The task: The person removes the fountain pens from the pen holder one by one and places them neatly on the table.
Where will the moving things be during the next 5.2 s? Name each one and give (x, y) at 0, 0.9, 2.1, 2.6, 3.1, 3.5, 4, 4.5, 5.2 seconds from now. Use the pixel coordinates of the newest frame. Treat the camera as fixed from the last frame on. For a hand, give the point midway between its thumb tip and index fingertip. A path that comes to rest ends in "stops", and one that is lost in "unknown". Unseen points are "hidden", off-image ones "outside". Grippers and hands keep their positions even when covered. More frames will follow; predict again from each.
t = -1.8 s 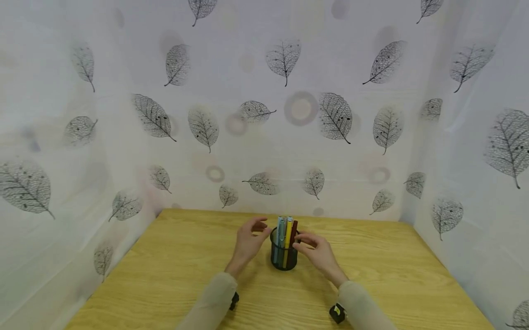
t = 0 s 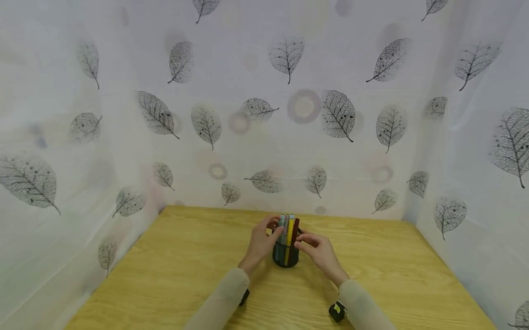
sage green fountain pen: hidden (279, 236) (279, 236) (279, 236) (278, 230) (276, 225) (269, 220) (259, 217) (258, 236)
left hand: (283, 224) (283, 227) (282, 229) (281, 221) (277, 215) (272, 207) (262, 202) (252, 200) (259, 217)

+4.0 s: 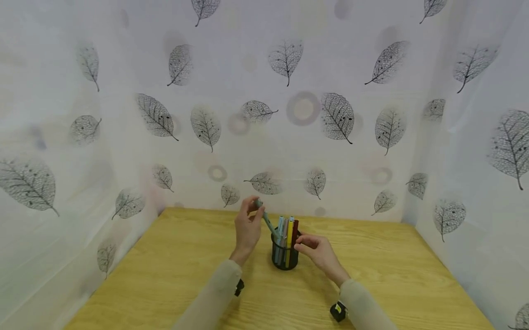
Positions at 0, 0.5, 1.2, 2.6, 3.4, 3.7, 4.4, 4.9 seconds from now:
sage green fountain pen: (268, 222) (258, 219) (257, 237) (255, 253) stops
left hand: (261, 204) (251, 202) (258, 219) (257, 238) stops

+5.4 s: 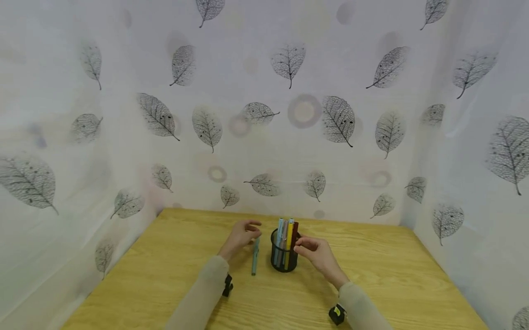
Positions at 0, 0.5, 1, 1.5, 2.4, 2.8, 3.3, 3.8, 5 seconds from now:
left hand: (260, 230) (267, 227) (274, 223) (277, 223) (283, 222) (282, 223) (283, 225) (284, 229) (281, 221)

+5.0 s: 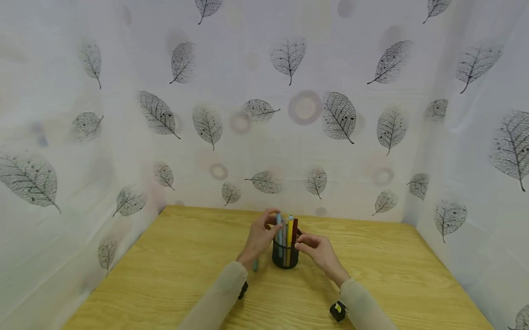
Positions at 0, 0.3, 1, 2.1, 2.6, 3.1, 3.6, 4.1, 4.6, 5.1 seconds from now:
light blue fountain pen: (279, 237) (279, 232) (277, 227) (265, 217) (261, 220) (258, 225) (254, 231) (252, 232) (249, 236) (247, 241)
left hand: (282, 219) (282, 216) (277, 210) (258, 199) (258, 202) (256, 209) (253, 214) (251, 215) (248, 221) (249, 226)

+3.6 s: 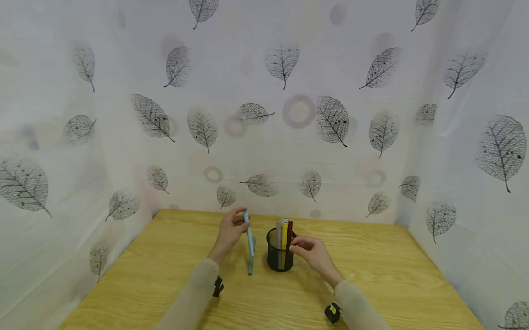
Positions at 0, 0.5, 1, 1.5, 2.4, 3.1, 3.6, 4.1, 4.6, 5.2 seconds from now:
light blue fountain pen: (249, 234) (247, 235) (244, 239) (242, 244) (241, 252) (242, 253) (243, 254) (243, 255) stops
left hand: (248, 217) (245, 218) (243, 223) (244, 229) (244, 238) (246, 240) (248, 241) (247, 242) (246, 241) (248, 229)

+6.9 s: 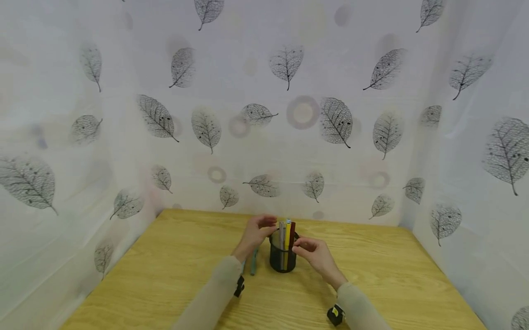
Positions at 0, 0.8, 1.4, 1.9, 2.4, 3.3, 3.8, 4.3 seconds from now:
lilac grey fountain pen: (282, 244) (282, 243) (279, 243) (278, 241) (274, 234) (271, 225) (265, 220) (258, 222)
left hand: (276, 223) (282, 224) (279, 226) (275, 224) (273, 216) (269, 207) (261, 202) (255, 205)

